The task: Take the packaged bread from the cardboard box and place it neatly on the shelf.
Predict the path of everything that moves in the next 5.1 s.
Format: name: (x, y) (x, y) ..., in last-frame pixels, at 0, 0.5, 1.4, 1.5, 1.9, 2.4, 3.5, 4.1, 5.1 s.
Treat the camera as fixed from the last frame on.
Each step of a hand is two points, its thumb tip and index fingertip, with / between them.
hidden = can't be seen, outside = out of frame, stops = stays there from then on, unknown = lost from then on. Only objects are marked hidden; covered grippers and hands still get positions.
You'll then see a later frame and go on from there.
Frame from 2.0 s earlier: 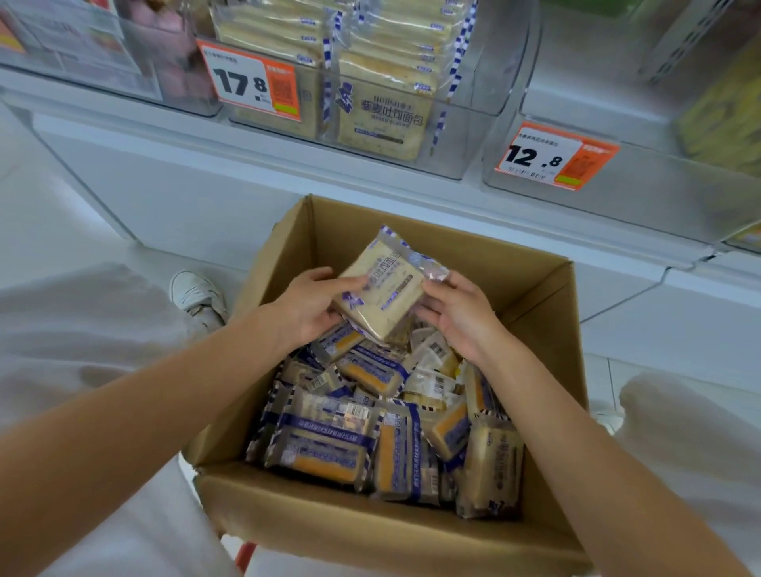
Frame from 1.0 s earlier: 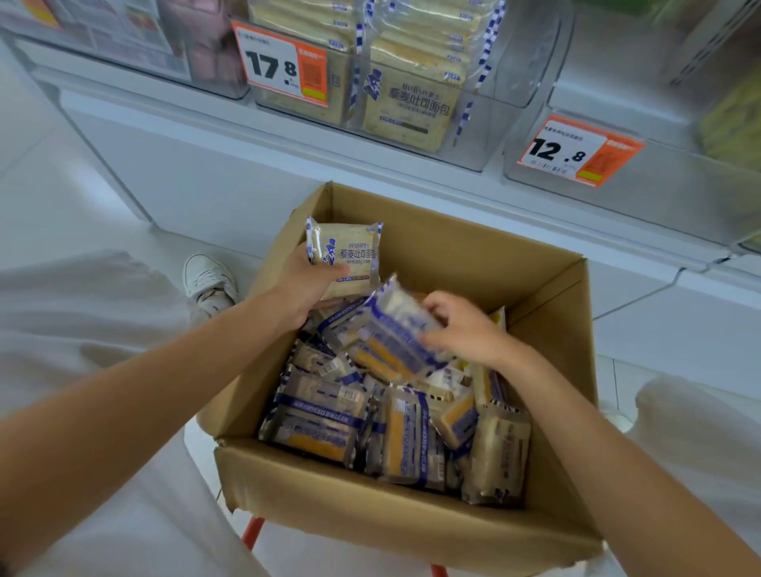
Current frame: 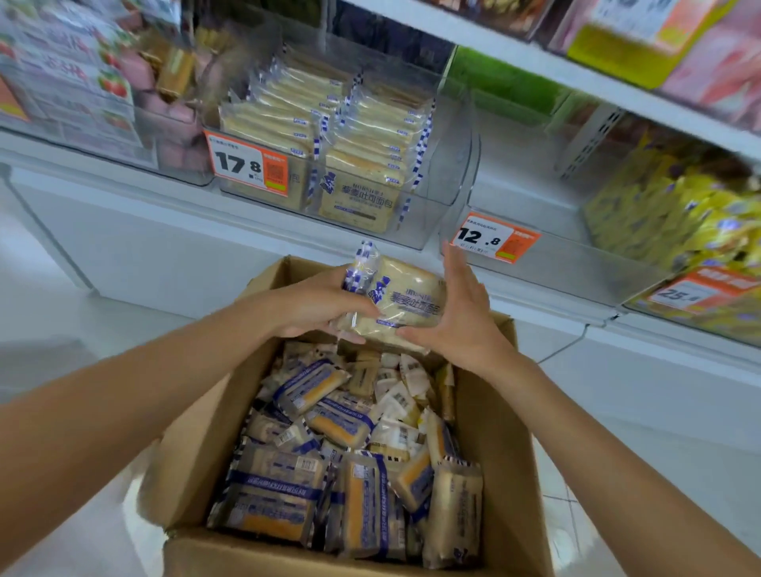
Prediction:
toast bread packet with blue trim: (366, 280) (426, 125) hidden hidden hidden (441, 148) stops
toast bread packet with blue trim: (402, 302) (423, 144) hidden hidden hidden (428, 147) stops
toast bread packet with blue trim: (342, 419) (342, 419) (342, 419) (342, 419) (342, 419) (342, 419) (375, 382) (326, 383) (330, 369)
toast bread packet with blue trim: (366, 504) (366, 504) (366, 504) (366, 504) (366, 504) (366, 504) (366, 504) (366, 504) (376, 364)
left hand: (379, 318)/(391, 292) (360, 153)/(374, 97) (373, 138)/(377, 113) (375, 140)/(377, 114) (376, 141)/(377, 118) (381, 204)/(372, 201) (369, 339)/(377, 362) (321, 372)/(318, 367) (350, 350)/(355, 352)
right hand: (394, 332)/(442, 244) (410, 158)/(434, 118) (415, 101)/(458, 101) (411, 97)/(453, 79) (390, 105)/(407, 142) (407, 208)/(404, 198) (398, 367)/(421, 337) (366, 451)/(368, 410) (377, 371)/(407, 315)

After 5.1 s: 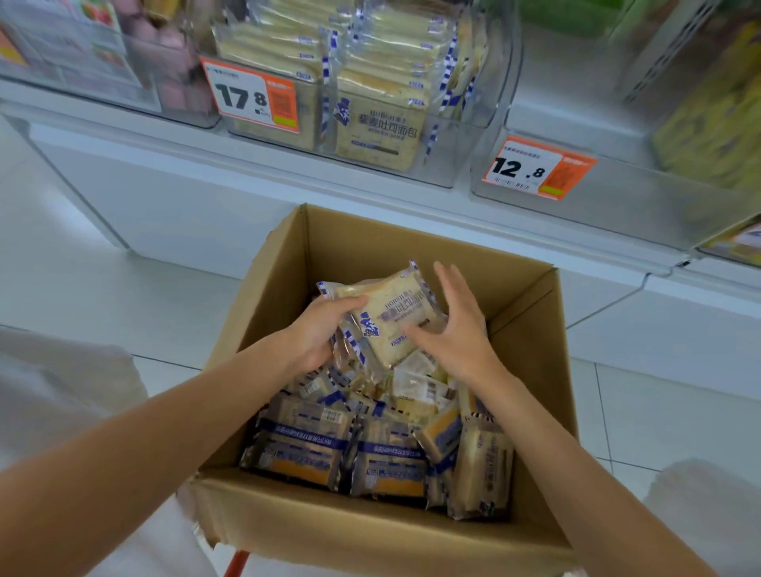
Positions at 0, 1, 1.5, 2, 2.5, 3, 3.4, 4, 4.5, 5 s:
toast bread packet with blue trim: (351, 321) outside (473, 63) (472, 117) stops
toast bread packet with blue trim: (396, 315) outside (465, 71) (449, 131) stops
toast bread packet with blue trim: (340, 329) (340, 329) (340, 329) (340, 329) (340, 329) (349, 331) (374, 316) (382, 347) (362, 329) (368, 285)
toast bread packet with blue trim: hidden hidden hidden hidden hidden hidden hidden hidden (423, 356) (375, 293)
left hand: (370, 302)/(376, 304) (390, 62)/(394, 35) (385, 63)/(391, 40) (389, 70)/(392, 45) (378, 195)/(361, 197) (355, 361)/(337, 320) (362, 311)/(369, 309) (382, 340)/(373, 335) (360, 310)/(364, 318) (364, 258)/(356, 271)
right hand: (399, 323)/(432, 263) (435, 15)/outside (464, 76)/(483, 69) (404, 62)/(447, 48) (406, 220)/(412, 208) (416, 371)/(425, 359) (419, 325)/(434, 295) (461, 403)/(452, 365) (440, 319)/(442, 324) (383, 288)/(380, 286)

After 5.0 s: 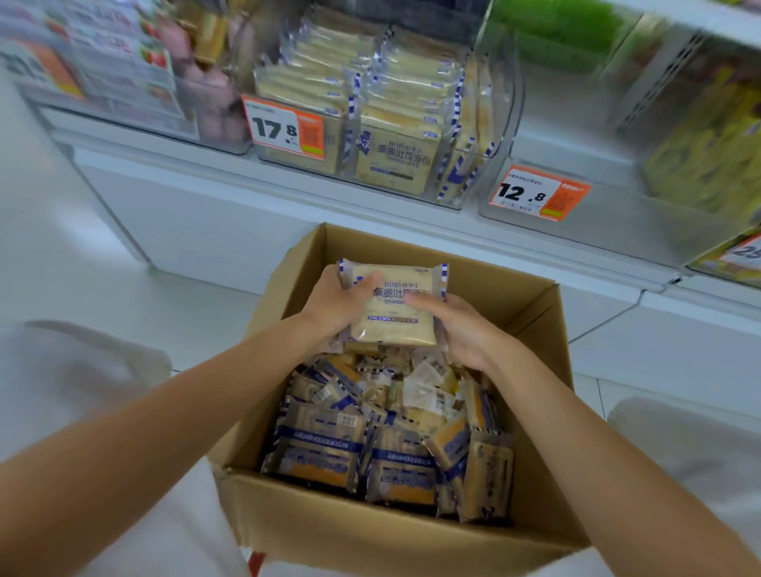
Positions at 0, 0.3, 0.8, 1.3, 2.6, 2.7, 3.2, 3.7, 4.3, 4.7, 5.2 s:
toast bread packet with blue trim: (386, 297) (380, 174) (359, 5) outside outside stops
toast bread packet with blue trim: (394, 305) (383, 181) (359, 13) (342, 1) stops
toast bread packet with blue trim: (319, 445) (319, 445) (319, 445) (319, 445) (319, 445) (319, 445) (341, 412) (403, 339) (350, 340) (367, 322) (384, 308)
toast bread packet with blue trim: (403, 468) (403, 468) (403, 468) (403, 468) (403, 468) (403, 468) (403, 468) (403, 468) (401, 457) (407, 296) (390, 314)
left hand: (382, 272)/(374, 285) (322, 105)/(330, 142) (272, 11)/outside (277, 10)/outside (359, 359)/(354, 348) (346, 400)/(351, 384) (349, 381)/(345, 383) (379, 280)/(387, 338) (344, 328)/(341, 330) (349, 293)/(368, 310) (390, 315)/(385, 302)
right hand: (400, 300)/(396, 299) (387, 185)/(408, 175) outside/(376, 4) (341, 1)/outside (418, 334)/(412, 327) (424, 358)/(417, 355) (408, 376)/(401, 354) (435, 330)/(425, 334) (387, 444)/(388, 425) (402, 318)/(413, 308) (391, 304)/(398, 299)

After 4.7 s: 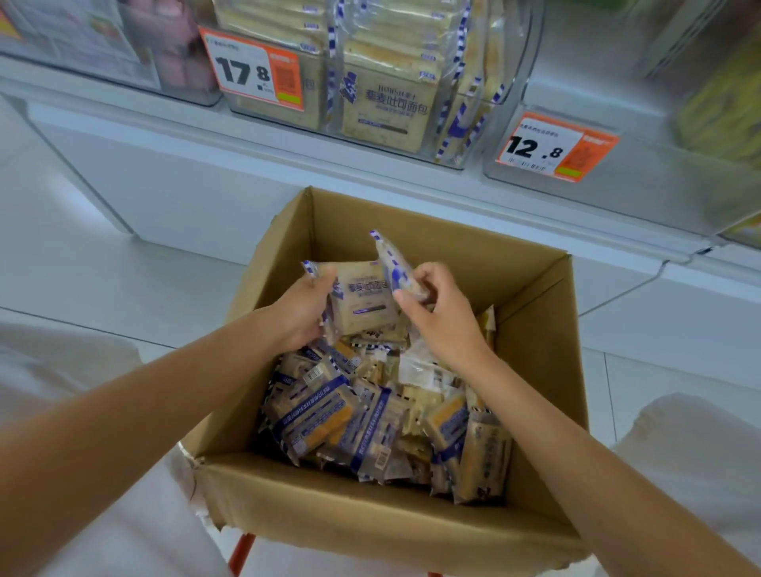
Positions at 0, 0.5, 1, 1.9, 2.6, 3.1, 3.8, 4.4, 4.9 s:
toast bread packet with blue trim: (357, 297) (375, 281) (369, 62) outside outside outside hidden hidden hidden
toast bread packet with blue trim: (398, 269) (379, 289) (359, 61) outside outside outside hidden hidden hidden
toast bread packet with blue trim: (312, 410) (312, 410) (312, 410) (312, 410) (312, 410) (312, 410) (340, 384) (387, 298) (355, 315)
left hand: (337, 265)/(359, 283) (381, 290)/(377, 275) (284, 30)/(276, 40) outside outside (359, 317)/(352, 305) (346, 347)/(351, 347) (410, 321)/(411, 302) (352, 318)/(348, 310)
right hand: (394, 293)/(406, 282) (381, 278)/(391, 272) (350, 53)/(403, 51) outside outside (413, 309)/(412, 299) (415, 353)/(413, 340) (436, 278)/(407, 299) (393, 348)/(400, 320)

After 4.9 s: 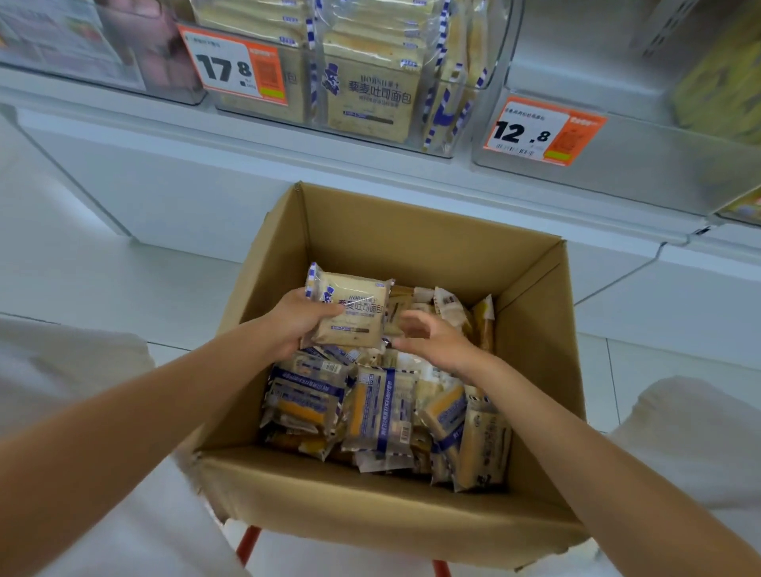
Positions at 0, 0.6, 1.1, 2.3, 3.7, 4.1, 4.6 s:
toast bread packet with blue trim: (348, 308) (330, 304) (338, 270) outside outside outside hidden
toast bread packet with blue trim: (380, 410) (409, 333) (366, 290) outside outside outside hidden
left hand: (345, 312)/(343, 304) (331, 306)/(327, 298) (350, 272)/(360, 270) outside outside (252, 43)/(243, 31) (351, 361)/(352, 344)
right hand: (388, 340)/(395, 313) (412, 322)/(424, 317) (371, 292)/(390, 268) outside outside (330, 37)/(330, 32) (426, 333)/(421, 326)

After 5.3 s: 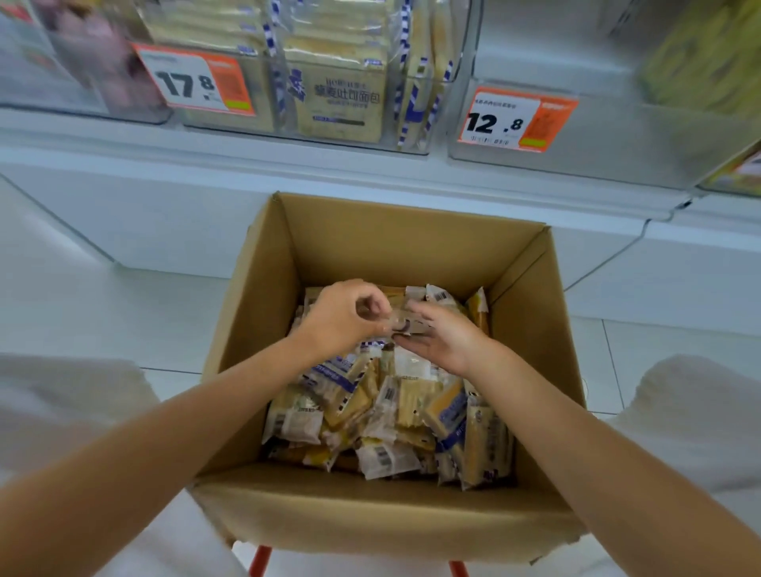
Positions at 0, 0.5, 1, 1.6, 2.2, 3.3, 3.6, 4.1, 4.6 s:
toast bread packet with blue trim: (398, 321) (369, 300) (310, 294) (379, 285) (370, 272) outside outside outside hidden
toast bread packet with blue trim: (333, 375) (333, 375) (323, 366) (386, 322) (372, 280) outside outside outside hidden
left hand: (391, 332)/(389, 319) (353, 307)/(355, 305) (307, 305)/(302, 288) (398, 298)/(383, 284) (375, 279)/(372, 269) outside outside (328, 167)/(317, 159) (403, 347)/(398, 340)
right hand: (403, 305)/(405, 310) (406, 301)/(419, 266) (346, 376)/(354, 357) (398, 286)/(393, 288) (374, 282)/(387, 275) outside outside (372, 164)/(367, 149) (480, 413)/(467, 394)

